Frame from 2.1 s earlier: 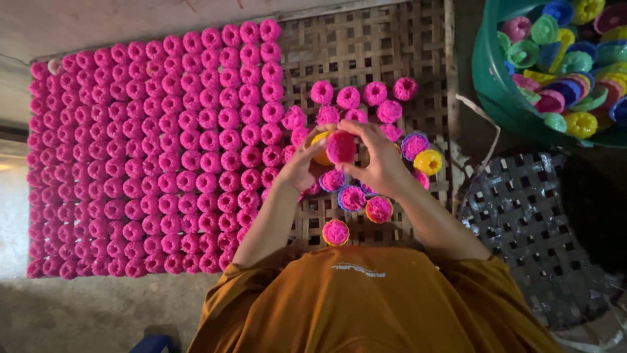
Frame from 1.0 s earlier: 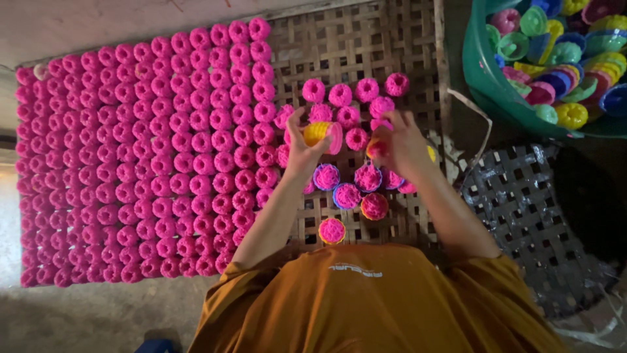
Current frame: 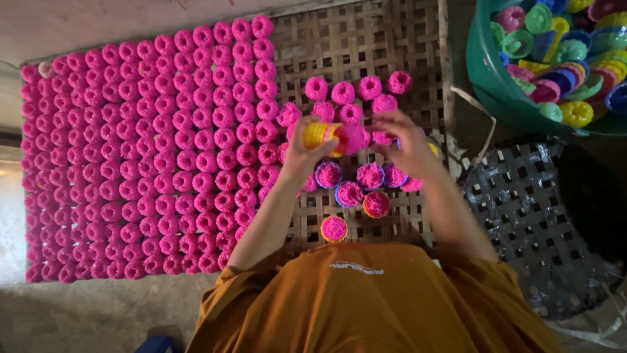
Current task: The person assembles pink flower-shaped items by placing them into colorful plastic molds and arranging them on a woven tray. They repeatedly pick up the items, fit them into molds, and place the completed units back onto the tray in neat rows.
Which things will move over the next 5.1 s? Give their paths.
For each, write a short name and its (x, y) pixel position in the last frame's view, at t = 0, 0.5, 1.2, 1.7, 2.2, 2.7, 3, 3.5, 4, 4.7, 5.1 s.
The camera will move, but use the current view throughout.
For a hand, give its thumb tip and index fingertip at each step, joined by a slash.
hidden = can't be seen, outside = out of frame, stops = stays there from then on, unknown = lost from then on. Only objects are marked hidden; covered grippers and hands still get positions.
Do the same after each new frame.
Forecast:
stack of plastic molds with yellow base: (320, 137) (337, 141) (337, 138) (336, 132) (345, 145) (343, 141) (341, 136) (409, 119) (542, 69) hidden hidden
blue plastic mold: hidden (379, 135) (357, 141) (352, 135) hidden hidden hidden hidden hidden hidden hidden
yellow plastic mold: (338, 139) (351, 143) hidden hidden hidden hidden hidden hidden hidden hidden hidden
yellow plastic mold: (420, 155) (420, 155) (406, 148) (401, 145) (370, 147) (362, 144) (358, 139) (438, 130) hidden hidden hidden
blue plastic mold: (328, 175) (328, 175) (328, 175) (328, 175) (328, 175) (328, 175) (328, 175) (327, 173) (326, 172) (334, 168) (332, 156)
pink flower-shaped ring: hidden hidden (373, 134) (412, 94) stops
left hand: (336, 143)/(320, 119) (349, 145)/(332, 119) (346, 145)/(338, 126) (344, 139)/(326, 116) (344, 143)/(354, 130) (354, 151)/(345, 127) (341, 141)/(333, 123) (385, 154)/(368, 86) (323, 189)/(329, 154) (339, 182)/(343, 141) (327, 163)/(334, 137)
right hand: (374, 145)/(375, 125) (379, 157)/(385, 112) (374, 141)/(377, 131) (393, 152)/(407, 128) (380, 160)/(379, 128) (365, 162)/(365, 143) (393, 141)/(395, 127) (445, 124)/(427, 94) (518, 101)/(551, 82) (344, 185)/(340, 172) (347, 158)/(349, 153)

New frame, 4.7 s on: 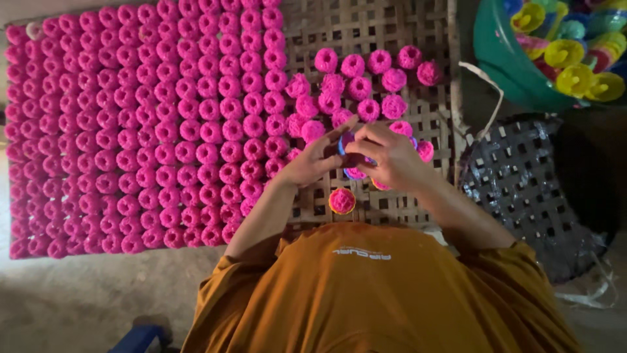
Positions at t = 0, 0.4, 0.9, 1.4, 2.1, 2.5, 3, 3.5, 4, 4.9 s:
blue plastic mold: (347, 145) (345, 134) (329, 126) (343, 142) (332, 142) (318, 134) (331, 145) (324, 141) (332, 139) (347, 147)
blue plastic mold: (392, 149) (392, 149) (392, 149) (375, 133) (343, 134) hidden hidden hidden hidden hidden
blue plastic mold: (355, 172) (355, 172) (355, 172) (355, 172) (355, 172) (346, 166) (342, 143) hidden hidden hidden
blue plastic mold: (407, 150) (407, 150) (407, 150) (407, 150) (407, 150) (407, 150) (407, 150) (401, 143) (396, 139) (372, 153)
left hand: (351, 161)/(355, 118) (338, 141)/(345, 115) (331, 134)/(334, 106) (339, 133)/(350, 122) (331, 140)/(339, 123) (326, 145)/(317, 116) (333, 145)/(343, 131) (333, 145)/(330, 127) (349, 143)/(337, 124) (351, 148)/(355, 135)
right hand: (356, 164)/(352, 150) (359, 137)/(360, 133) (385, 129)/(381, 111) (367, 150)/(369, 118) (349, 145)/(354, 139) (352, 175)/(345, 146) (343, 168)/(344, 133) (362, 146)/(363, 134) (383, 149)/(403, 118) (364, 164)/(370, 148)

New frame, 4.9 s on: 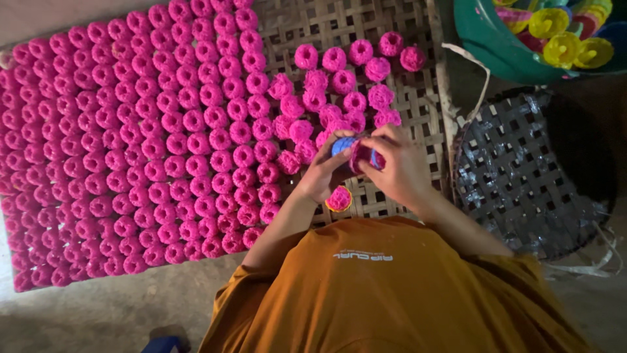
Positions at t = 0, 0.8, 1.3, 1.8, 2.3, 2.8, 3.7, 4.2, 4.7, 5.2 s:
blue plastic mold: (343, 148) (349, 151) (343, 147) (334, 146) (325, 141) (331, 147) (297, 143) (326, 142) (306, 125) hidden
yellow plastic mold: (384, 175) (384, 175) (384, 175) (378, 168) (376, 145) (349, 148) (317, 146) hidden hidden hidden
yellow plastic mold: (339, 199) (339, 199) (339, 199) (339, 199) (339, 199) (339, 199) (338, 168) (347, 142) (337, 130) hidden
left hand: (346, 150)/(350, 135) (352, 147)/(362, 132) (355, 151)/(352, 131) (347, 154)/(335, 132) (341, 149)/(332, 129) (345, 154)/(336, 131) (311, 145)/(297, 128) (341, 152)/(330, 128) (336, 136)/(295, 100) (312, 30)/(300, 2)
right hand: (361, 164)/(366, 148) (351, 179)/(369, 113) (365, 154)/(371, 145) (379, 182)/(375, 149) (363, 171)/(383, 114) (354, 165)/(356, 147) (337, 192)/(341, 148) (352, 162)/(352, 143) (375, 132)/(371, 106) outside

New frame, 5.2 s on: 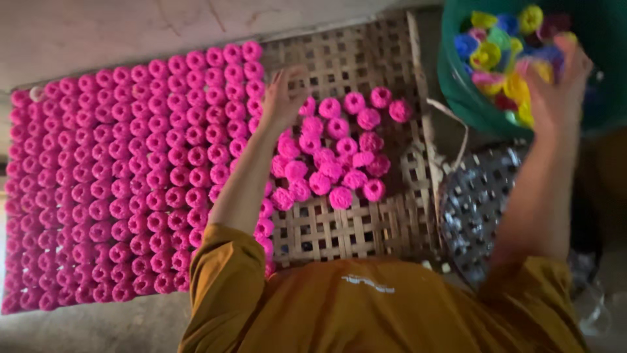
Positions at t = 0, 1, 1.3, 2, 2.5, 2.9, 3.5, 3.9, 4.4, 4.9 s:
pink flower-shaped ring: (330, 108) (256, 5) (257, 3) outside stops
pink flower-shaped ring: (355, 102) (299, 12) (279, 3) outside stops
pink flower-shaped ring: (381, 97) (381, 97) (373, 94) (353, 86) (314, 6) outside outside outside stops
pink flower-shaped ring: hidden hidden hidden (308, 105) (296, 70) outside outside outside stops
pink flower-shaped ring: hidden hidden hidden (330, 95) (330, 95) (330, 95) (330, 95) (325, 100) outside outside
pink flower-shaped ring: hidden hidden hidden hidden hidden hidden hidden (372, 64) outside outside
left hand: (311, 91)/(302, 69) (259, 15)/(249, 5) (257, 13)/(248, 4) (309, 106)/(311, 98) (301, 86)/(297, 62) (304, 19)/outside (310, 12)/outside (327, 113)/(328, 96) outside outside
right hand: (507, 68)/(556, 35) (303, 25)/(309, 8) (285, 4)/outside (358, 77)/(354, 70) (315, 1)/outside outside/(313, 5) outside (378, 70)/(371, 65) outside outside

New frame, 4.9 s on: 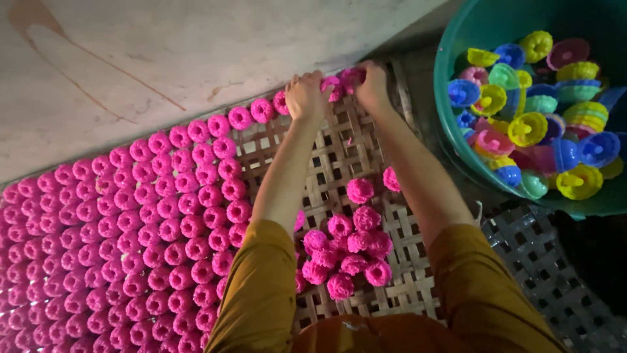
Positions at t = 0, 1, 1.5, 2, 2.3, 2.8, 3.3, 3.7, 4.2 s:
pink flower-shaped ring: (392, 178) (379, 57) (374, 70) stops
pink flower-shaped ring: (299, 214) (299, 214) (286, 196) (251, 135) (251, 135) (253, 130) stops
pink flower-shaped ring: hidden hidden (335, 126) (315, 138) (274, 130) (275, 122) stops
pink flower-shaped ring: hidden hidden hidden hidden hidden (225, 221) (279, 138) (273, 125) hidden
pink flower-shaped ring: hidden hidden hidden hidden hidden hidden (267, 239) (256, 175) (311, 115)
left hand: (332, 85)/(322, 81) (310, 153)/(307, 136) (282, 197)/(282, 188) (246, 132)/(239, 125) (245, 134)/(238, 130) (227, 174)/(226, 172) (283, 236)/(275, 222) (277, 177)/(265, 164) (301, 138)/(288, 110)
right hand: (352, 74)/(358, 66) (384, 50)/(392, 38) (335, 130)/(336, 124) (317, 141)/(315, 126) (276, 124)/(281, 117) (256, 212)/(253, 209) (300, 131)/(304, 121) (288, 119)/(301, 112) (319, 108)/(322, 98)

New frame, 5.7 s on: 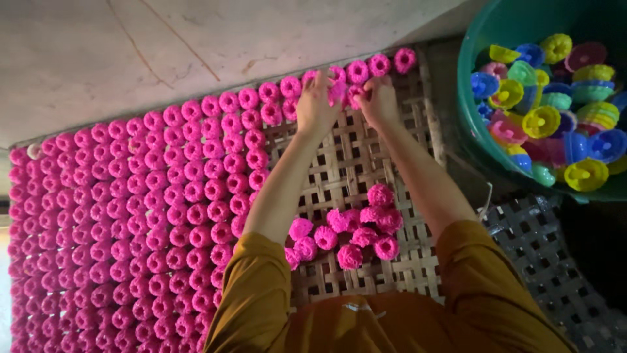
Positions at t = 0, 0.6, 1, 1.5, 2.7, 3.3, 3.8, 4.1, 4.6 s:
pink flower-shaped ring: (380, 195) (380, 195) (380, 195) (399, 109) (403, 75) stops
pink flower-shaped ring: (326, 237) (326, 237) (326, 237) (326, 237) (326, 237) (318, 209) (300, 111) (294, 110) (294, 116)
pink flower-shaped ring: hidden hidden hidden hidden hidden (314, 203) (294, 143) (294, 147) (293, 129)
left hand: (340, 98)/(330, 76) (349, 105)/(348, 87) (336, 159)/(340, 152) (342, 173)/(350, 158) (315, 169)/(318, 156) (304, 203)/(300, 191) (297, 141)/(291, 131) (297, 143)/(289, 135) (286, 129)/(277, 121)
right hand: (359, 92)/(369, 86) (377, 76)/(389, 65) (366, 118)/(371, 104) (402, 109)/(409, 98) (367, 165)/(364, 162) (339, 221)/(330, 205) (316, 114)/(323, 105) (312, 118)/(318, 110) (312, 118)/(318, 114)

